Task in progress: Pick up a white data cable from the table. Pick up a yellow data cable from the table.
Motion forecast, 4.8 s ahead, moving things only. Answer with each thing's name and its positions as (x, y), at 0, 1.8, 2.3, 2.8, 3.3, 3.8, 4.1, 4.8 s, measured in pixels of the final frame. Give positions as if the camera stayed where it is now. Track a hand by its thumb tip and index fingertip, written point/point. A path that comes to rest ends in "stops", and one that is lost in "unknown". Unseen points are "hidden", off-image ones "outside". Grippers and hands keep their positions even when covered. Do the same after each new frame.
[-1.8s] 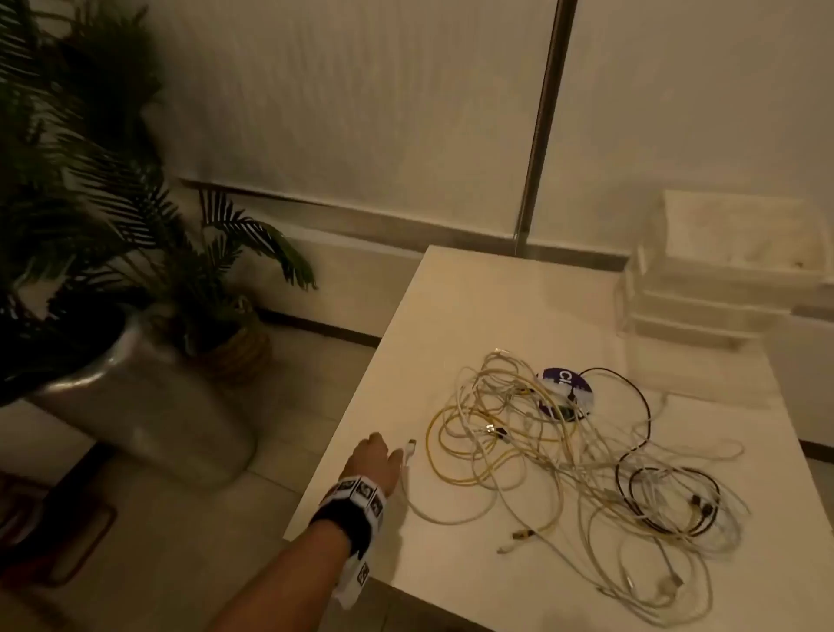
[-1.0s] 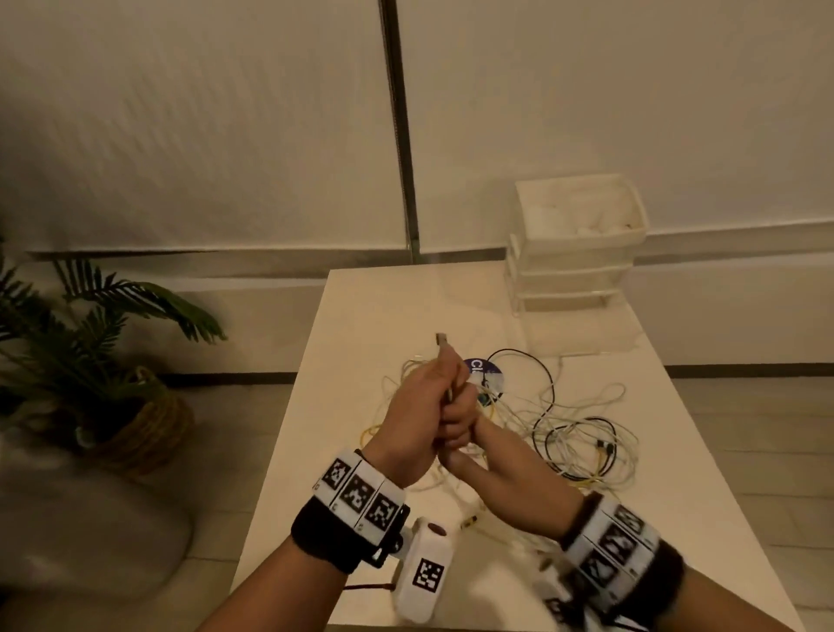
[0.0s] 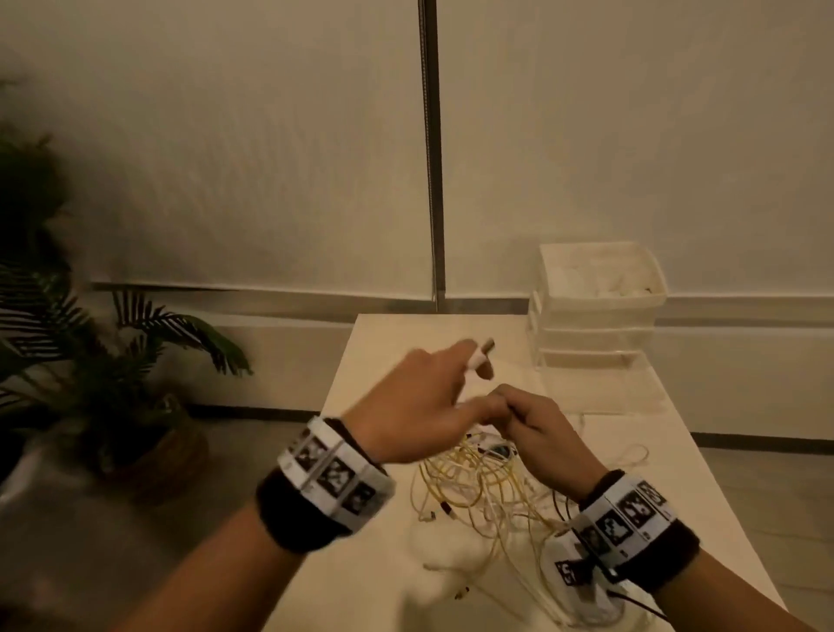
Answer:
white USB data cable: (480, 358) hidden hidden hidden outside outside outside (561, 543)
pale cable with yellow USB plug: (580, 613) (580, 613) (580, 613) (580, 613) (580, 613) (580, 613) (579, 613) (618, 499)

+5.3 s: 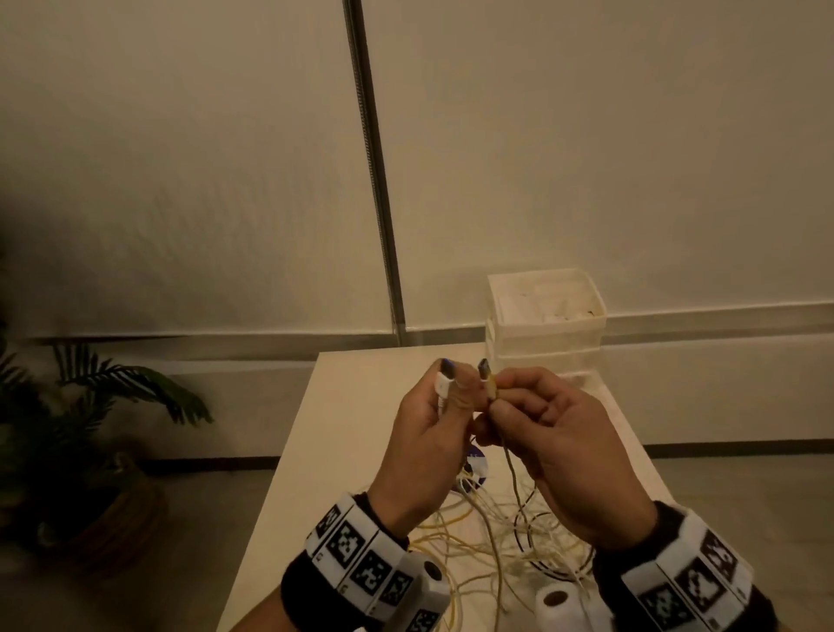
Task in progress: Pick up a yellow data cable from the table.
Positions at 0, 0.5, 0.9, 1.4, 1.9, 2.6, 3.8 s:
white USB data cable: (491, 534) (504, 524) (457, 527) (450, 575) (461, 558) (466, 577) (448, 598)
pale cable with yellow USB plug: (515, 482) (515, 500) (468, 478) (524, 524) (489, 412) (500, 422) (540, 384)
left hand: (469, 361)/(486, 395) (475, 370)/(516, 374) (389, 318)/(393, 382) (527, 434)/(516, 453) (462, 341)/(452, 311) (480, 398)/(481, 410) (524, 436)/(518, 443)
right hand: (496, 401)/(488, 381) (483, 402)/(501, 401) (517, 502)/(530, 541) (535, 417)/(532, 460) (511, 461)/(507, 492) (516, 457)/(506, 495) (535, 428)/(514, 437)

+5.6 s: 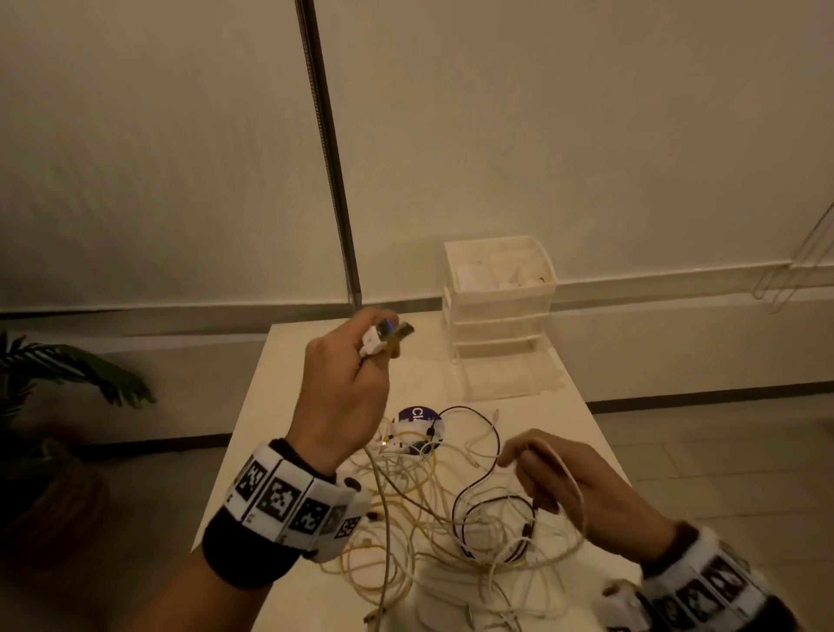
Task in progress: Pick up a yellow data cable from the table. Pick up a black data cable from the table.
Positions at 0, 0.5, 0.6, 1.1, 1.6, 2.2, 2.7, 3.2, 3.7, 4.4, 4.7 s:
white USB data cable: (386, 521) hidden hidden hidden outside (349, 543) (402, 503) (419, 488) (331, 476) (377, 487) (357, 480)
pale cable with yellow USB plug: (515, 547) hidden hidden hidden outside (360, 549) (390, 517) (405, 503) (324, 477) (361, 519) (374, 478)
yellow data cable: (391, 521) (391, 521) (391, 521) (391, 521) (391, 521) (418, 488) (422, 434) (432, 436) (371, 396) (436, 355) (424, 329)

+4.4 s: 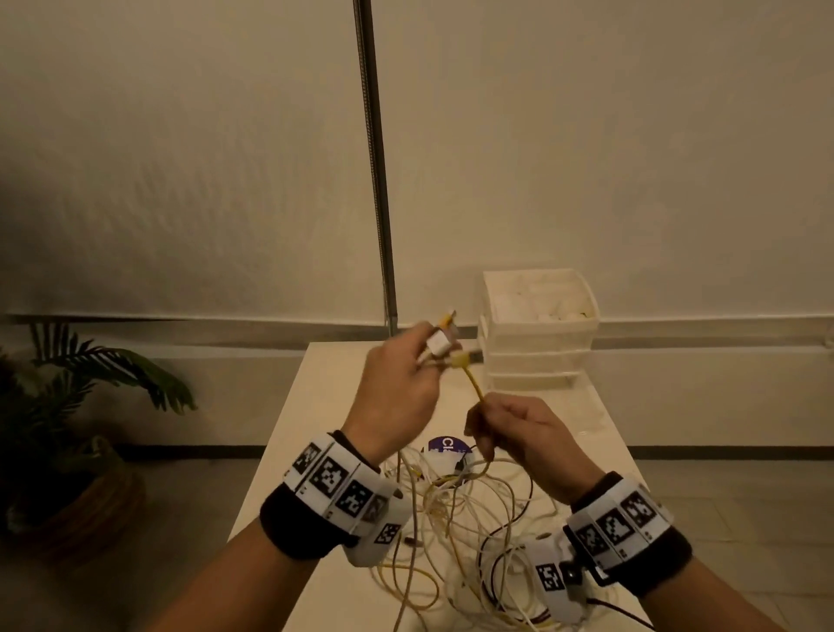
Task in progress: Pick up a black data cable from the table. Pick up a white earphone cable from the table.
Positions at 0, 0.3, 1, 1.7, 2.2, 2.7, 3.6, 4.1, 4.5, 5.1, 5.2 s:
white USB data cable: (413, 521) (394, 513) (418, 541) (388, 579) (386, 546) hidden hidden outside outside (425, 561) (425, 557)
pale cable with yellow USB plug: (396, 554) (411, 512) (405, 555) (416, 550) (380, 574) hidden hidden outside outside (403, 546) (405, 551)
yellow data cable: (474, 387) (463, 360) (472, 389) (444, 525) (458, 409) hidden hidden outside outside (388, 533) (393, 532)
white earphone cable: (491, 578) (491, 578) (491, 578) (491, 578) (491, 578) (491, 578) (491, 578) (491, 578) (488, 586) (492, 371) (496, 371)
left hand: (442, 353)/(461, 356) (405, 293)/(396, 274) (442, 363)/(460, 368) (457, 410)/(480, 409) (401, 362)/(426, 352) unknown
right hand: (484, 402)/(468, 431) (477, 432)/(478, 465) (480, 403)/(460, 432) (469, 425)/(454, 445) (467, 445)/(462, 474) unknown

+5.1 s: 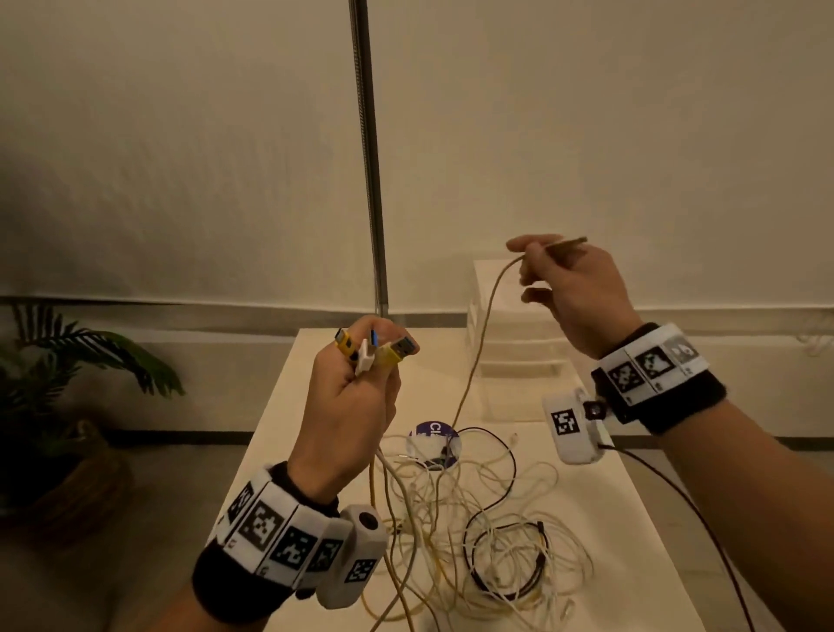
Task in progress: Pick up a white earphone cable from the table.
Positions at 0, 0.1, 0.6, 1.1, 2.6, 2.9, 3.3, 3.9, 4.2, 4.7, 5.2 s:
white USB data cable: (409, 521) (409, 519) (402, 508) (393, 519) (333, 457) (361, 497) (374, 504) (334, 514) (359, 523) (351, 489) (361, 536)
pale cable with yellow USB plug: (388, 508) (390, 513) (389, 509) (375, 514) (319, 494) (342, 547) (355, 528) (313, 525) (341, 534) (340, 489) (347, 537)
yellow data cable: (374, 502) (378, 501) (377, 497) (369, 501) (320, 506) (352, 547) (380, 528) (334, 526) (372, 529) (360, 507) (378, 530)
white earphone cable: (478, 352) (482, 351) (422, 366) (419, 501) (386, 345) (460, 422) (432, 359) (433, 337) (432, 398) (413, 348) (458, 302)
left hand: (396, 335)/(409, 354) (391, 333)/(408, 347) (403, 337)/(435, 341) (393, 327)/(437, 356) (248, 232)/(261, 220) (415, 344)/(447, 310) (375, 306)/(400, 307) (369, 298)/(379, 254) (407, 340)/(422, 345) (329, 260)/(340, 258) (400, 324)/(371, 239)
right hand: (529, 247)/(508, 250) (535, 235)/(512, 250) (406, 366)/(391, 415) (391, 389)/(387, 420) (459, 407)/(454, 428) (436, 350)/(426, 374) (443, 347)/(429, 369) (454, 364)/(444, 383) (441, 350)/(426, 363) (447, 401)/(438, 411) (462, 358)/(448, 362)

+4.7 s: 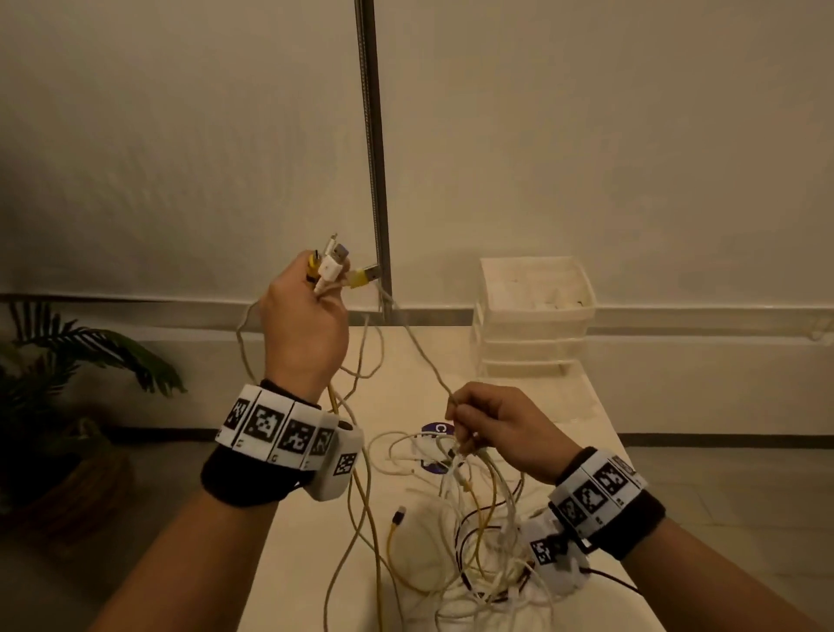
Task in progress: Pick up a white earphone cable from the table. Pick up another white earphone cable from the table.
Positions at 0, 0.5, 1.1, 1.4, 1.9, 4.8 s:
white USB data cable: (362, 508) (373, 561) (331, 559) (366, 545) (385, 488) (324, 569)
pale cable with yellow USB plug: (351, 508) (359, 561) (316, 559) (359, 552) (369, 515) (331, 596)
yellow data cable: (371, 528) (391, 554) (340, 565) (371, 572) (387, 522) (320, 605)
white earphone cable: (424, 354) (471, 307) (498, 292) (498, 456) (434, 380) (398, 629)
left hand: (337, 264)/(349, 262) (412, 331)/(382, 242) (395, 351)/(389, 312) (448, 375)/(462, 336) (370, 269)/(390, 281) (357, 374)/(353, 419)
right hand: (460, 411)/(451, 422) (477, 366)/(462, 371) (535, 338)/(529, 338) (467, 383)/(460, 392) (459, 442)/(456, 457) (461, 621)/outside

